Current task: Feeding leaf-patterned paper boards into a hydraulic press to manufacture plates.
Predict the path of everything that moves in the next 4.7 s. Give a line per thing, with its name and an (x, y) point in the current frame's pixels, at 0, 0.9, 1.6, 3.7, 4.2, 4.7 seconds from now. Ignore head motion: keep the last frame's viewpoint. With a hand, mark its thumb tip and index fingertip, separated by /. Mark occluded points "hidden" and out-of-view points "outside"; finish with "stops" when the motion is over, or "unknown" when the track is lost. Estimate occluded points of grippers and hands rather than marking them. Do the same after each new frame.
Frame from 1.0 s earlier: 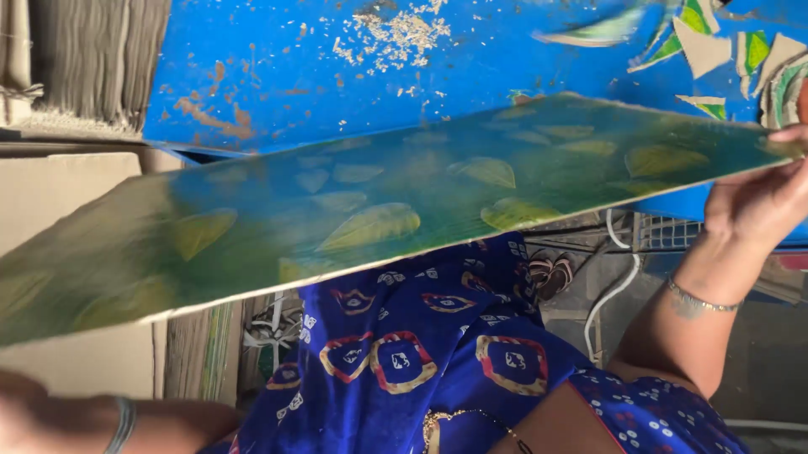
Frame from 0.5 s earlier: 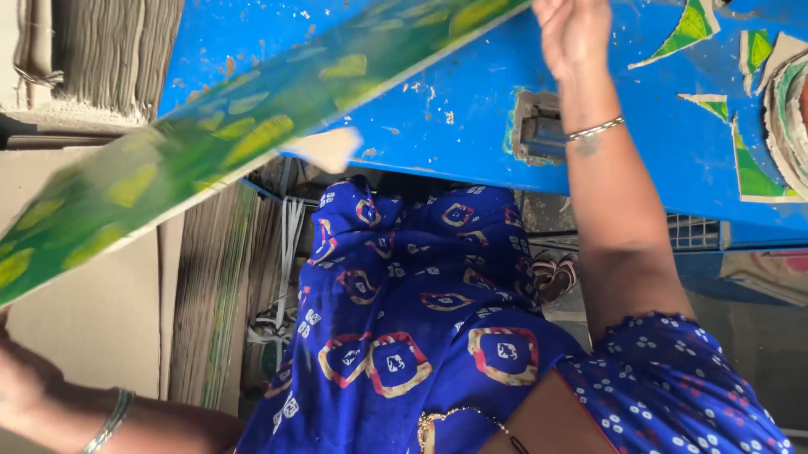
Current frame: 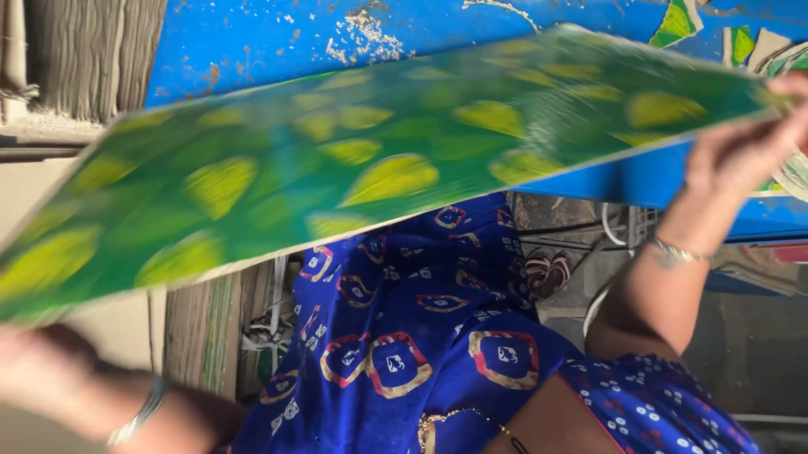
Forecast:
green leaf-patterned paper board: (372, 154) (468, 109) (478, 115) (430, 69) (431, 74) (416, 21)
left hand: (42, 269)/(41, 260) (278, 157)/(253, 132) (265, 159)/(243, 133) outside unknown
right hand: (807, 107)/(775, 95) (686, 204)/(700, 193) (701, 208)/(717, 188) outside outside unknown

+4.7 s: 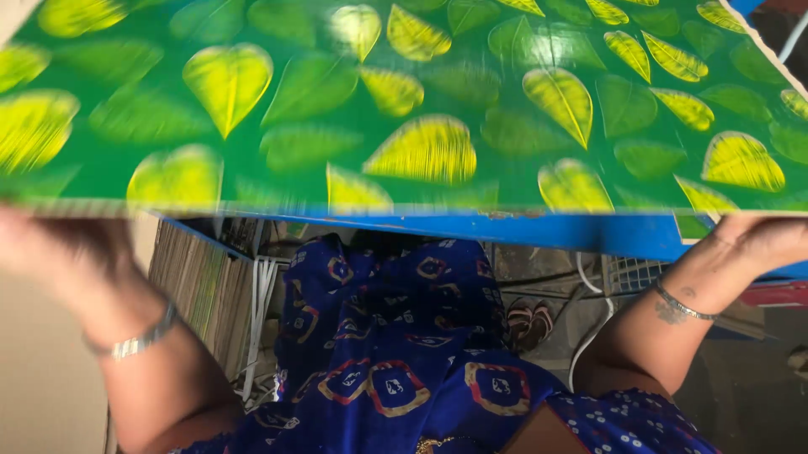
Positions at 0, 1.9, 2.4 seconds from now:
green leaf-patterned paper board: (398, 82) outside outside

